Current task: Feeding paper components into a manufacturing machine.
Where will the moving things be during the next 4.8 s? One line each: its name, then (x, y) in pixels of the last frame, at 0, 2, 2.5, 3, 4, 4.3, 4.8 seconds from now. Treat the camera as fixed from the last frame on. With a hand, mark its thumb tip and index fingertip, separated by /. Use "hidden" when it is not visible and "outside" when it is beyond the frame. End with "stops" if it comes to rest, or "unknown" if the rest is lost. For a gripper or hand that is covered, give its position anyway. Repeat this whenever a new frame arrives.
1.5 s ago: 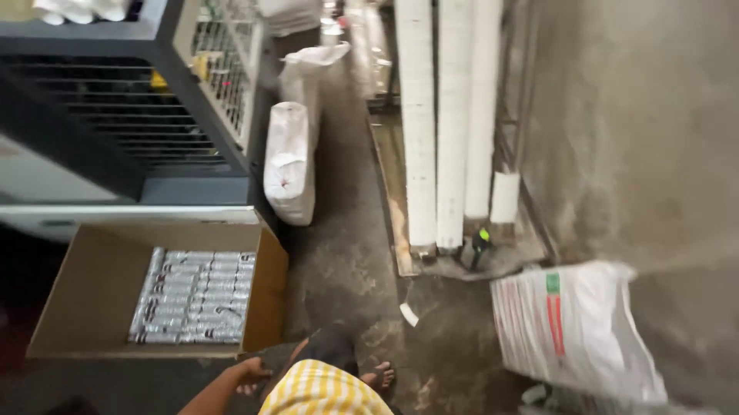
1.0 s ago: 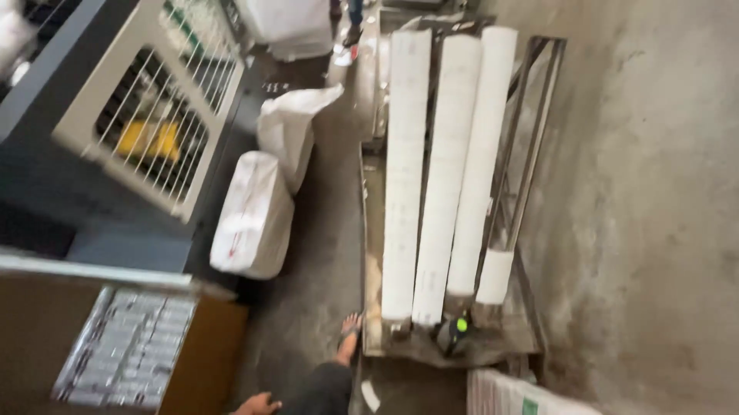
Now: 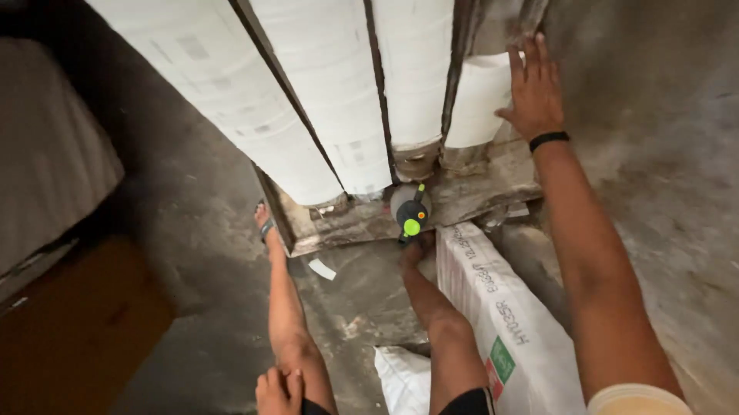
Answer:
thick stack of printed paper cup blanks: (480, 100) (265, 315) outside outside outside outside outside
left hand: (300, 372)/(285, 370) outside outside outside outside outside outside

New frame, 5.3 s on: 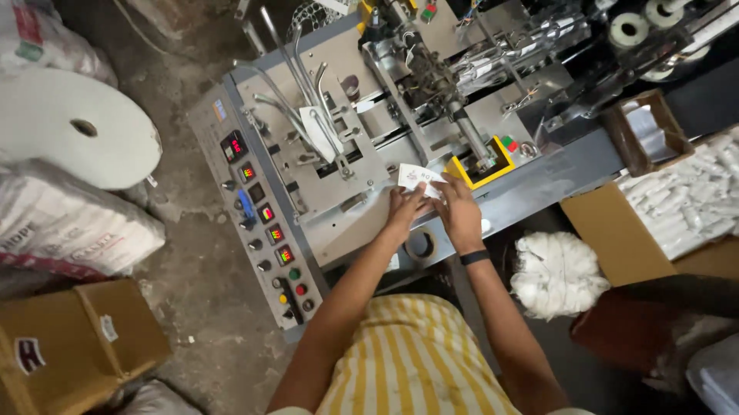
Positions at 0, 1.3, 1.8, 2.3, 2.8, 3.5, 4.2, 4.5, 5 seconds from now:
small bunch of printed paper cup blanks: hidden (307, 191) (311, 231) (342, 229) (367, 225) (324, 248) (360, 231) (371, 225) (372, 225)
left hand: (422, 189)/(408, 186) (252, 172)/(306, 178) (277, 217)/(311, 221) (314, 203)/(343, 224) (356, 244)/(357, 228) (327, 181)/(350, 190) (341, 208)/(350, 210) (358, 244)/(363, 229) (357, 192)/(367, 188)
right hand: (432, 201)/(437, 182) (338, 218)/(334, 197) (368, 245)/(359, 224) (356, 255)/(354, 233) (417, 210)/(410, 187) (363, 248)/(345, 213) (359, 244)/(354, 214) (408, 214)/(399, 194) (386, 234)/(378, 200)

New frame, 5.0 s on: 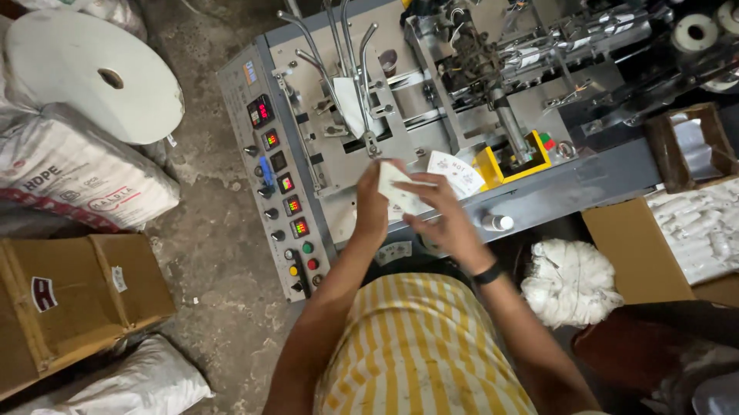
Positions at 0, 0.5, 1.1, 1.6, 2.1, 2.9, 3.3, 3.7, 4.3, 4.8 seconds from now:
left hand: (386, 173)/(397, 170) (386, 181)/(395, 220) (378, 228)/(385, 210) (399, 183)/(403, 168) (403, 186)/(399, 214) (379, 224)/(384, 204) (390, 180)/(397, 176) (405, 186)/(402, 210) (381, 218)/(373, 194) (379, 223)/(380, 198)
right hand: (412, 220)/(409, 183) (381, 253)/(385, 239) (436, 197)/(435, 177) (417, 212)/(419, 179) (379, 245)/(392, 237) (459, 191)/(460, 169) (414, 224)/(411, 189) (384, 240)/(393, 219) (397, 218)/(395, 190) (406, 220)/(395, 189)

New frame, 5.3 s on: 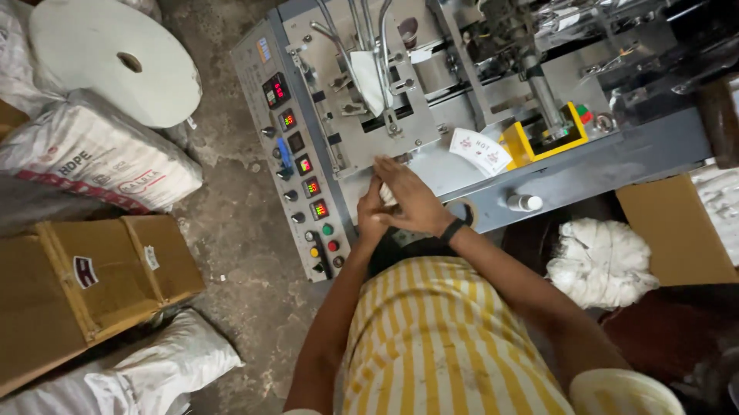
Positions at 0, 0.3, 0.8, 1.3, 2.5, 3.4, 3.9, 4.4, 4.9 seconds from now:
small bunch of printed paper cup blanks: (388, 195) (399, 199) (406, 185) (403, 190) (369, 79) stops
small bunch of printed paper cup blanks: hidden hidden hidden hidden hidden hidden (407, 163) (390, 170) (381, 226)
left hand: (395, 201)/(382, 172) (391, 202)/(393, 182) (402, 201)/(397, 178) (397, 201)/(392, 178) (335, 80)/(333, 72) (376, 125)/(371, 120) (376, 124)/(399, 142) (353, 161)/(372, 160) (380, 232)/(373, 222)
right hand: (378, 217)/(383, 163) (409, 219)/(397, 190) (419, 217)/(413, 180) (409, 198)/(407, 172) (399, 108)/(394, 94) (488, 160)/(493, 138) (411, 206)/(407, 167) (409, 195)/(412, 175) (460, 179)/(465, 157)

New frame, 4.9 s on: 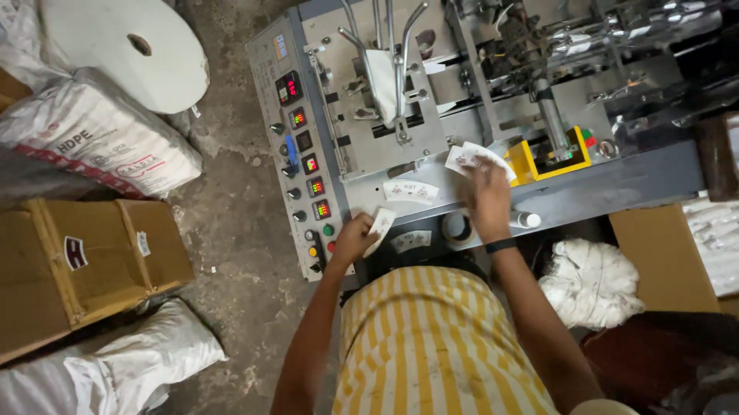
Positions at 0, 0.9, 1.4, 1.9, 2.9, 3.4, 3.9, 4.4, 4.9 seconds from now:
small bunch of printed paper cup blanks: (378, 228) (429, 174) (423, 190) (426, 208) (408, 203) (400, 188) (386, 190) (406, 205) (407, 190)
left hand: (377, 234)/(370, 224) (429, 192)/(429, 178) (415, 188)/(422, 184) (426, 200)/(421, 188) (405, 187)/(401, 167) (386, 181)/(387, 160) (337, 153)/(386, 181) (396, 176)/(411, 213) (398, 188)/(399, 180)
right hand: (461, 188)/(468, 167) (436, 199)/(440, 175) (417, 221)/(429, 190) (426, 222)/(431, 200) (411, 237)/(408, 195) (409, 225)/(404, 189) (385, 218)/(405, 187) (392, 240)/(399, 221) (425, 202)/(423, 176)

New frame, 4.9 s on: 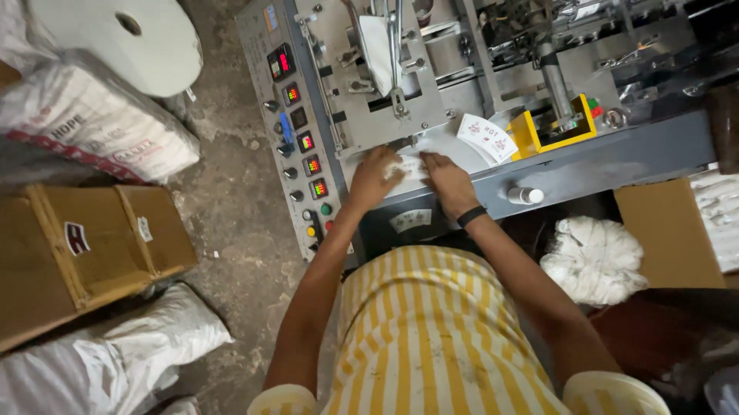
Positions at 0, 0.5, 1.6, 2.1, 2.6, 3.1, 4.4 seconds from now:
small bunch of printed paper cup blanks: (405, 168) (413, 170) (433, 170) (417, 169) (424, 170) (433, 170) (415, 166)
left hand: (396, 167)/(397, 159) (395, 186)/(399, 168) (418, 144)/(415, 177) (401, 186)/(406, 169) (419, 138)/(423, 129) (420, 147)/(416, 175) (400, 182)/(395, 154)
right hand: (424, 180)/(421, 154) (460, 164)/(460, 141) (400, 211)/(404, 195) (470, 165)/(464, 142) (441, 184)/(443, 146) (398, 211)/(407, 197) (423, 180)/(425, 150)

